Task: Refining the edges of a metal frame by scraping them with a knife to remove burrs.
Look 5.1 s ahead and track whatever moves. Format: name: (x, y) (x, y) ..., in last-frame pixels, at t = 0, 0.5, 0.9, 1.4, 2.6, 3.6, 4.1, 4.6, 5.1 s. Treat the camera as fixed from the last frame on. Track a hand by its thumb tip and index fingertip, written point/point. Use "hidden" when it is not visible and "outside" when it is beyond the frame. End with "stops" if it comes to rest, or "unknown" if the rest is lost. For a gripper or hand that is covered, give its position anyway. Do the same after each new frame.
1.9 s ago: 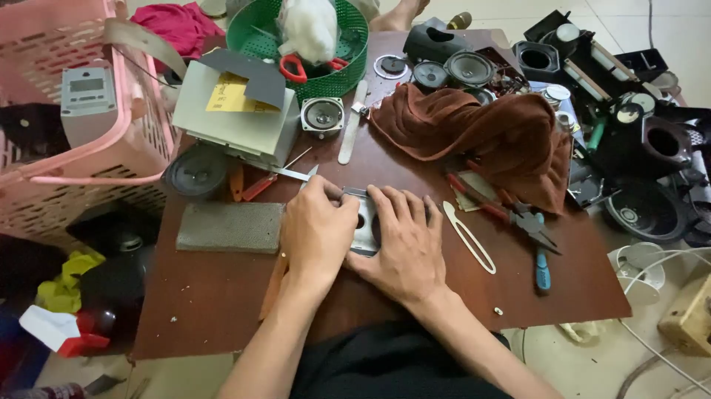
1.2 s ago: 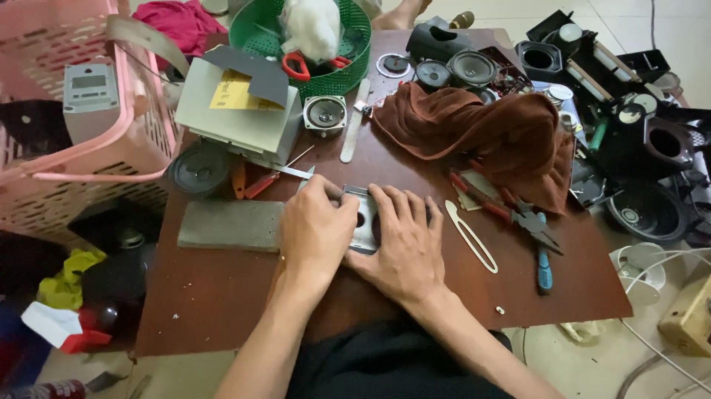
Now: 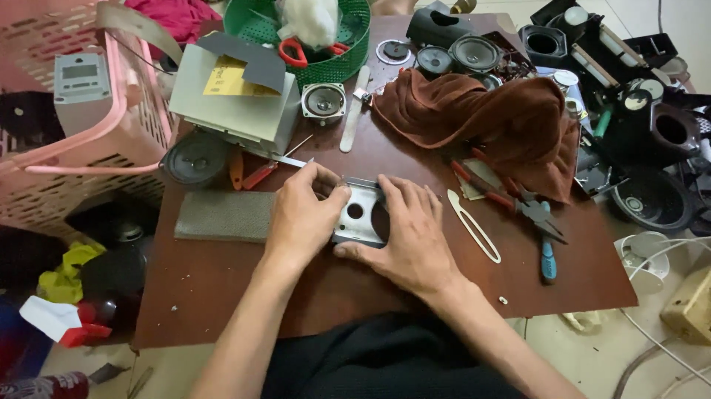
left hand: (344, 193)/(339, 189) (353, 204)/(341, 200) (353, 212)/(347, 194) (360, 196)/(363, 199) (350, 194)/(356, 194) (351, 196)/(356, 191) (351, 193)/(350, 187) (355, 194)/(359, 194) (346, 190)/(348, 187)
right hand: (339, 251)/(381, 175) (340, 250)/(375, 179) (348, 239)/(374, 178) (356, 244)/(372, 179) (353, 242)/(372, 177) (354, 237)/(377, 177) (350, 248)/(381, 190) stops

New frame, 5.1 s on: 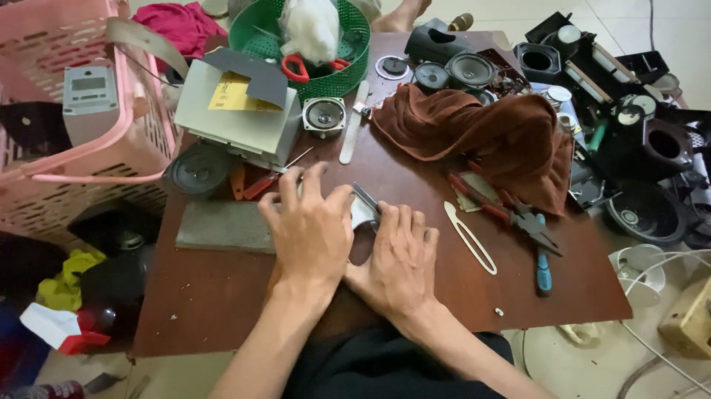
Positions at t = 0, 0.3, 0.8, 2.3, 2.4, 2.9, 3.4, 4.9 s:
left hand: (347, 199)/(348, 196) (358, 204)/(359, 201) (350, 201)/(354, 198) (354, 196)/(359, 196) (359, 205)/(362, 203) (349, 196)/(352, 193) (358, 204)/(365, 204) (345, 200)/(350, 196)
right hand: (349, 256)/(378, 204) (347, 256)/(379, 206) (349, 254)/(380, 205) (353, 251)/(380, 203) (356, 247)/(380, 203) (350, 253)/(379, 203) (361, 247)/(381, 201) (358, 247)/(379, 204)

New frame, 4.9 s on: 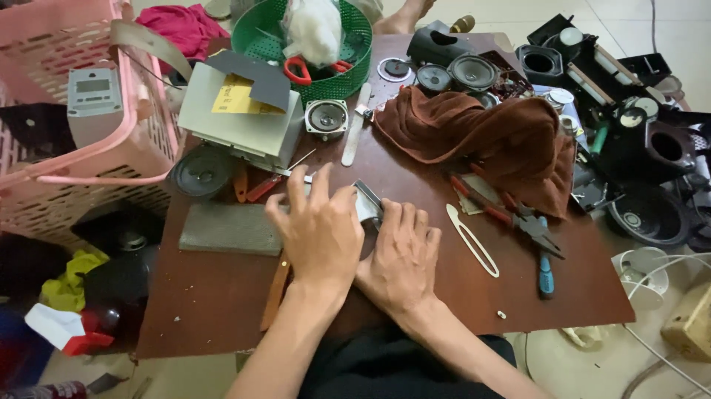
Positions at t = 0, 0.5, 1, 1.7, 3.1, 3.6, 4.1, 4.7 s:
metal frame with round holes: (368, 212) (366, 210) (369, 209) (366, 209) (372, 214) (373, 215) (404, 214) (387, 220)
left hand: (348, 200)/(353, 196) (342, 205)/(348, 202) (349, 194)/(355, 191) (348, 196)/(350, 194) (362, 203)/(364, 201) (339, 183)/(346, 184) (325, 192)/(334, 187) (326, 217)/(313, 197)
right hand: (361, 247)/(382, 204) (352, 240)/(385, 201) (359, 243)/(381, 204) (353, 250)/(379, 204) (358, 248)/(382, 201) (359, 246)/(404, 199) (431, 205)/(436, 189) (413, 213)/(433, 189)

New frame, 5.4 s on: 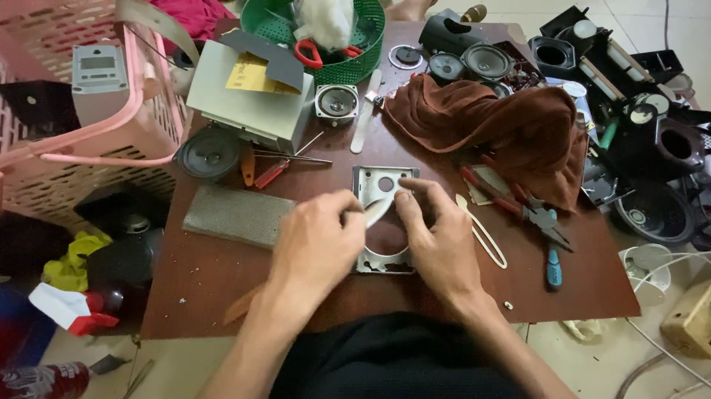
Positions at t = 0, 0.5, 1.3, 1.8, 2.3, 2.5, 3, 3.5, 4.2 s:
metal frame with round holes: (386, 221) (386, 221) (378, 224) (380, 231) (380, 231) (380, 232) (378, 231) (381, 233) (364, 203)
knife with wooden handle: (306, 255) (312, 227) (306, 211) (341, 231) (347, 235) (345, 236) (342, 233) (351, 243) (398, 274)
left hand: (354, 219)/(366, 226) (366, 212)/(369, 194) (379, 185)/(380, 180) (377, 185)/(386, 180) (375, 195)/(382, 201) (370, 193)/(380, 196) (369, 186)/(375, 187) (363, 193)/(378, 194) (384, 207)/(395, 198)
right hand: (401, 198)/(397, 186) (412, 196)/(402, 205) (387, 220)/(411, 189) (389, 217)/(395, 189) stops

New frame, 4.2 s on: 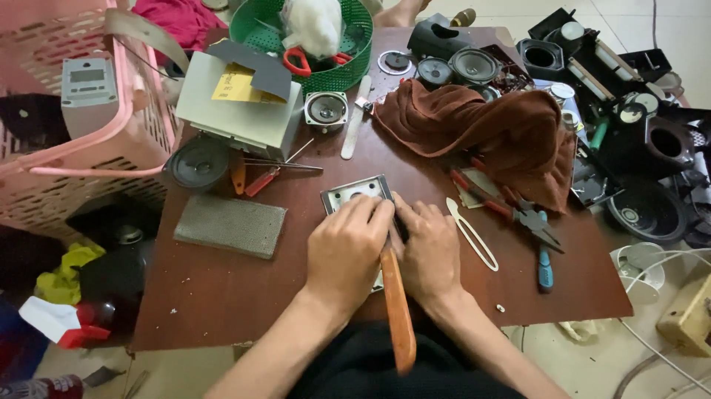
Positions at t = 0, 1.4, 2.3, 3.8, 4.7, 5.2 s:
metal frame with round holes: (358, 211) (353, 200) (352, 198) (365, 234) stops
knife with wooden handle: (392, 282) (407, 271) (403, 274) (304, 180) (291, 174) (296, 191)
left hand: (377, 215)/(388, 205) (379, 215)/(389, 202) (374, 209)/(392, 196) (369, 188)/(375, 185) (368, 188)/(372, 182) (369, 183)/(379, 178)
right hand: (387, 224)/(391, 195) (394, 242)/(384, 217) (390, 228)/(391, 192) (378, 222)/(390, 193) stops

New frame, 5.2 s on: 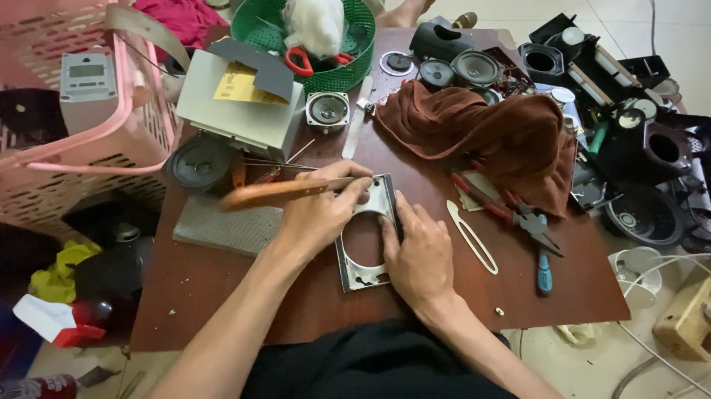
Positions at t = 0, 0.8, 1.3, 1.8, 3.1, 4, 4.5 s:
knife with wooden handle: (298, 190) (338, 237) (342, 244) (349, 257) (350, 253) (349, 252) (341, 248)
left hand: (371, 182)/(381, 177) (369, 194)/(374, 195) (371, 195)/(375, 197) (368, 198)/(377, 202) (365, 197)/(378, 196) (372, 197)/(379, 198) (376, 205)/(379, 199)

